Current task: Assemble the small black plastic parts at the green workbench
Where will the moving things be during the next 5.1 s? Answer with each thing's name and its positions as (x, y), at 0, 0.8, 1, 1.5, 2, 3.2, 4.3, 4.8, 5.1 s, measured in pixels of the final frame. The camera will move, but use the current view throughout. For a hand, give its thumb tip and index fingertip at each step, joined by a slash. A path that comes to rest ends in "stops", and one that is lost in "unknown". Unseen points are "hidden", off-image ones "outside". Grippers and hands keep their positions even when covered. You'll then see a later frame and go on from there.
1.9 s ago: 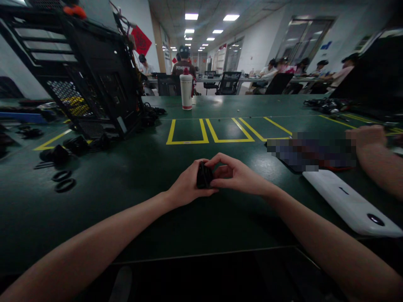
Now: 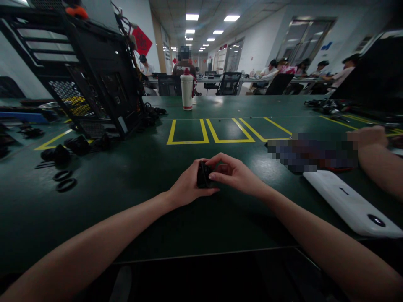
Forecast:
left hand: (218, 191)/(210, 162) (218, 192)/(211, 163) (217, 191)/(210, 163) (217, 190)/(211, 163) (216, 191)/(211, 162) (217, 191)/(211, 162) (212, 189)/(207, 151) stops
right hand: (210, 179)/(207, 168) (212, 181)/(207, 170) stops

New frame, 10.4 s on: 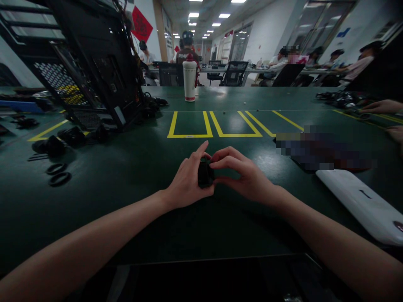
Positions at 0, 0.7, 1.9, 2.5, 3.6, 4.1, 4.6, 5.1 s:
right hand: (217, 180)/(211, 171) (215, 182)/(211, 167) (216, 182)/(211, 164) (215, 183)/(211, 160) (215, 181)/(214, 170) (216, 182)/(213, 169) (214, 179)/(211, 158) (216, 184)/(210, 167)

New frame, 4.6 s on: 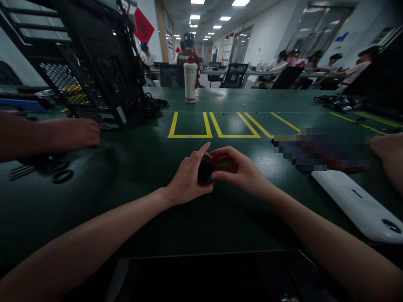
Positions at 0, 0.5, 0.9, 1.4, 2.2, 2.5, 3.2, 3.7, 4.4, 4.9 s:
right hand: (213, 177)/(210, 157) (215, 182)/(209, 166) (215, 178)/(210, 165) (213, 175)/(209, 163) (214, 178)/(211, 164) (216, 176)/(212, 160) (213, 179)/(209, 164) (215, 176)/(210, 159) (215, 175)/(212, 160) (218, 182)/(209, 166)

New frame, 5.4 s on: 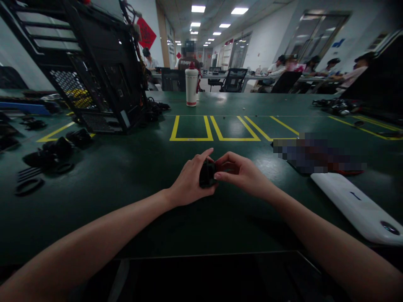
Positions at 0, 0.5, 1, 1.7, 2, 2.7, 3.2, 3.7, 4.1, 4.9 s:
round black plastic assembly: (208, 173) (208, 173) (207, 173) (208, 172) (208, 172) (211, 173) (209, 173) (207, 172) (174, 189) (42, 202)
left hand: (215, 185)/(214, 150) (214, 186)/(213, 150) (213, 185)/(214, 150) (214, 185)/(213, 150) (214, 185)/(213, 155) (214, 188)/(220, 170) (216, 186)/(217, 173) (212, 185)/(215, 178) (181, 195)/(185, 193) (57, 202)/(57, 198)
right hand: (216, 178)/(216, 167) (219, 184)/(214, 172) (213, 183)/(211, 170) (218, 181)/(213, 166) (220, 183)/(213, 169) (217, 182)/(211, 165) (218, 176)/(215, 161) (213, 180)/(211, 163) (216, 176)/(212, 167) (215, 181)/(209, 175)

